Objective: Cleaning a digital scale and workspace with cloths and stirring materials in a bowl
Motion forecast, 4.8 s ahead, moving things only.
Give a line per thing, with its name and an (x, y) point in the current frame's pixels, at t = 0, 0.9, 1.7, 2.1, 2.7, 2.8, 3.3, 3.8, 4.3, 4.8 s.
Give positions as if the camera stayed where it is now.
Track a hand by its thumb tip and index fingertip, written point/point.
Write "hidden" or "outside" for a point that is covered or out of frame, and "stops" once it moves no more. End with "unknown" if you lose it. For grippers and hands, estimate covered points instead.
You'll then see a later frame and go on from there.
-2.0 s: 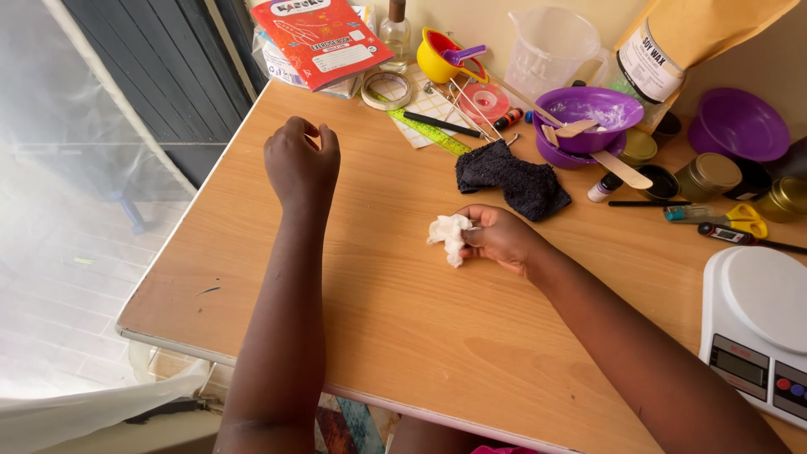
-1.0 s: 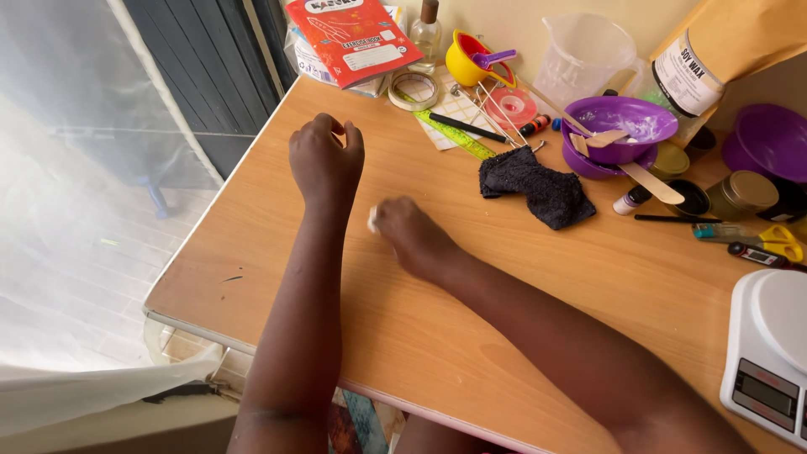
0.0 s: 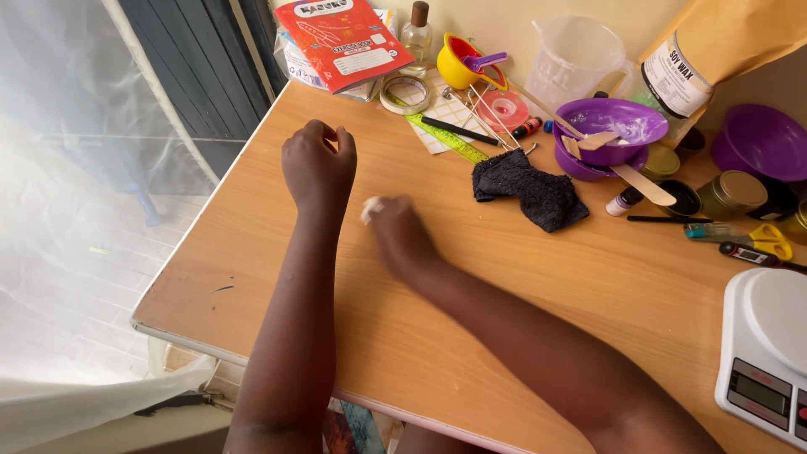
crumpled white tissue: (372, 208) (317, 137) (313, 140) (309, 138) (301, 158) (301, 158) (301, 158) (282, 170) (424, 186) (396, 214)
dark fluffy cloth: (530, 189) (530, 189) (417, 192) (430, 259) (333, 271) (310, 243) (241, 239) (228, 180) (284, 160) (299, 179)
left hand: (335, 133)/(335, 142) (308, 143)/(312, 147) (316, 128)/(311, 117) (312, 127)/(312, 124) (315, 255)/(302, 260) (346, 279)/(302, 249) (252, 275)/(238, 242) (240, 205)/(230, 177) (296, 189)/(290, 158) (289, 165)/(271, 136)
right hand: (379, 222)/(371, 224) (464, 177)/(467, 164) (401, 224)/(411, 191) (450, 291)/(433, 257) (325, 243)/(321, 241) (342, 237)/(319, 220) (412, 215)/(401, 206) (286, 175)/(280, 179) (432, 195)/(414, 201) (411, 234)/(398, 231)

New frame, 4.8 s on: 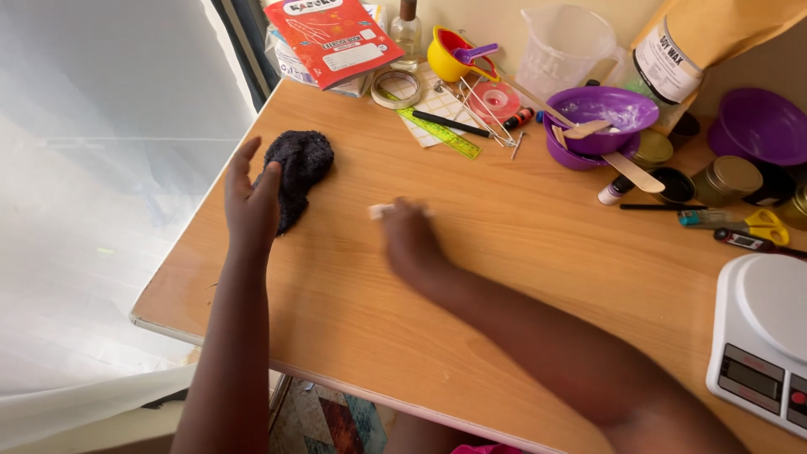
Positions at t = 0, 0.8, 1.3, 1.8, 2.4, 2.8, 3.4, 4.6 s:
crumpled white tissue: (383, 211) (466, 279) (471, 210) (439, 307) (337, 202) (285, 297) (384, 307) (272, 255)
left hand: (273, 165)/(255, 138) (202, 227)/(203, 211) (207, 225)/(211, 212) (206, 224)/(212, 212) (214, 221)/(215, 215) (215, 224)/(218, 219) (215, 222)/(224, 219) (498, 254)/(496, 240)
right hand: (399, 230)/(387, 227) (481, 300)/(450, 284) (490, 220)/(467, 208) (497, 346)/(432, 308) (339, 202)/(347, 201) (306, 301)/(288, 307) (392, 331)/(378, 313) (582, 312)/(600, 269)

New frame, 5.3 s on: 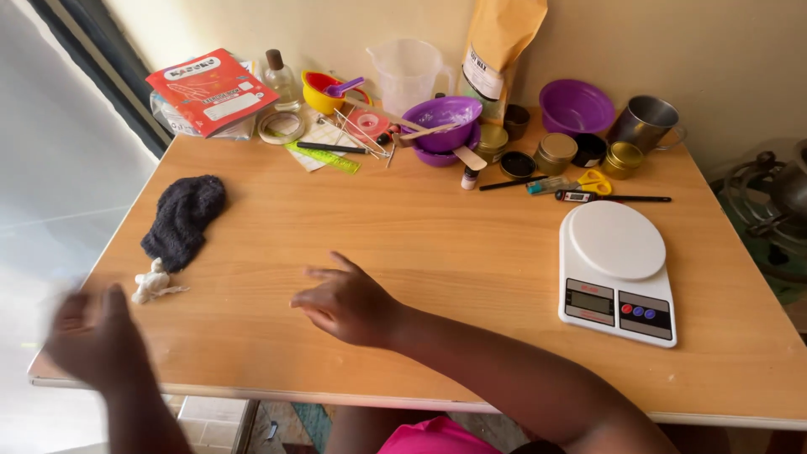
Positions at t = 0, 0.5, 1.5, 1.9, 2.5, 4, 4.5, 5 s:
white digital scale: (615, 270) (615, 270) (557, 269) (564, 274) (571, 269) (500, 262) (445, 269) (412, 245)
left hand: (107, 288)/(109, 301) (504, 233)/(494, 231) (511, 249)/(512, 245) (540, 256)/(510, 245) (553, 231)/(525, 220) (484, 203)/(468, 206) (416, 230)/(403, 225) (421, 210)/(383, 199)
right hand: (310, 308)/(295, 307) (684, 285)/(709, 260) (612, 286)/(635, 256) (644, 286)/(630, 289) (631, 229)/(623, 216) (576, 230)/(558, 211) (506, 251)/(508, 210) (463, 228)/(466, 195)

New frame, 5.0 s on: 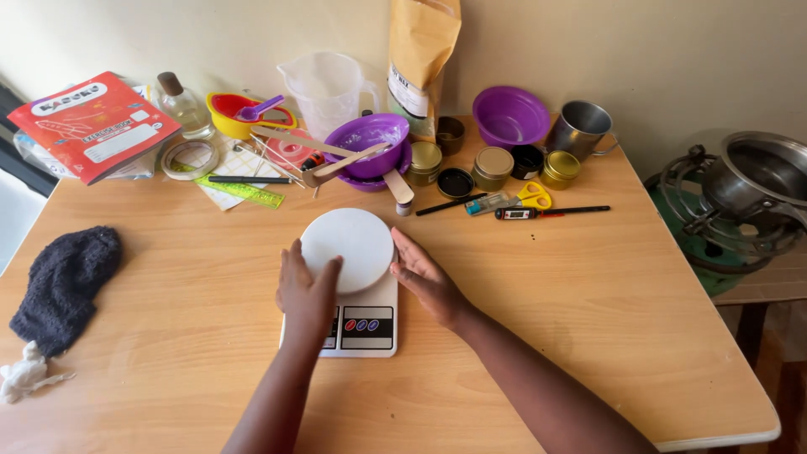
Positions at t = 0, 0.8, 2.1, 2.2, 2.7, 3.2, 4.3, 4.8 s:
purple bowl with white wax chunks: (367, 144) (365, 142) (405, 158) (425, 198) (469, 293) (451, 290) (446, 300) (469, 332)
wooden stirring stick: (304, 143) (304, 143) (316, 122) (344, 166) (405, 269) (405, 269) (405, 269) (423, 270)
wooden stirring stick: (352, 159) (352, 159) (378, 189) (401, 230) (503, 297) (504, 166) (410, 154) (410, 154)
left hand: (339, 257)/(300, 242) (314, 143)/(304, 148) (355, 161)/(346, 161) (385, 183)/(367, 194) (428, 294)/(419, 297) (407, 292)/(399, 295) (407, 305)/(392, 296) (421, 317)/(418, 307)
right hand: (390, 269)/(394, 229) (431, 249)/(426, 238) (492, 224)/(490, 214) (523, 236)/(523, 220) (524, 311)/(514, 299) (557, 144)/(569, 130) (401, 213)/(399, 222) (385, 273)/(396, 250)

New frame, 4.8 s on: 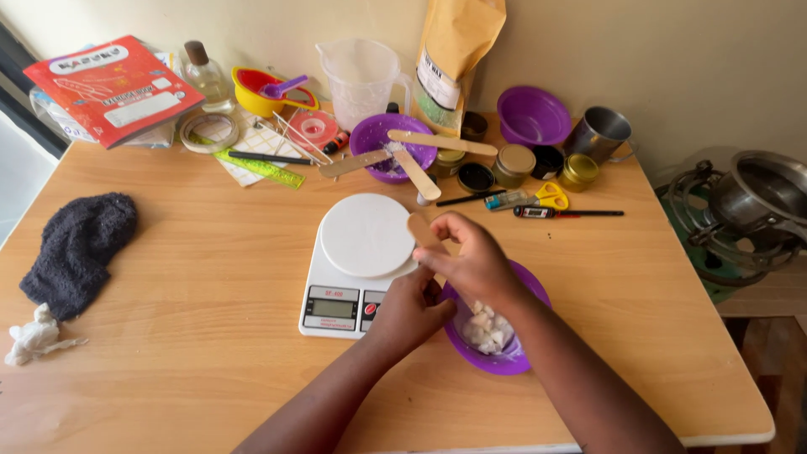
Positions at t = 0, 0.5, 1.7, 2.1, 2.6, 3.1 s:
purple bowl with white wax chunks: (497, 318) (499, 322) (482, 307) (481, 305) stops
wooden stirring stick: (441, 259) (469, 246) (514, 272) (487, 271) (503, 255) (508, 252)
left hand: (449, 302)/(444, 292) (462, 283)/(469, 259) (438, 278)/(453, 248) (435, 276)/(449, 248) (435, 279)/(448, 250) (432, 282)/(446, 250)
right hand: (418, 255)/(430, 233) (452, 224)/(461, 218) (505, 249)/(511, 265) (470, 247)/(478, 266) (499, 211)/(503, 225) (533, 227)/(506, 232)

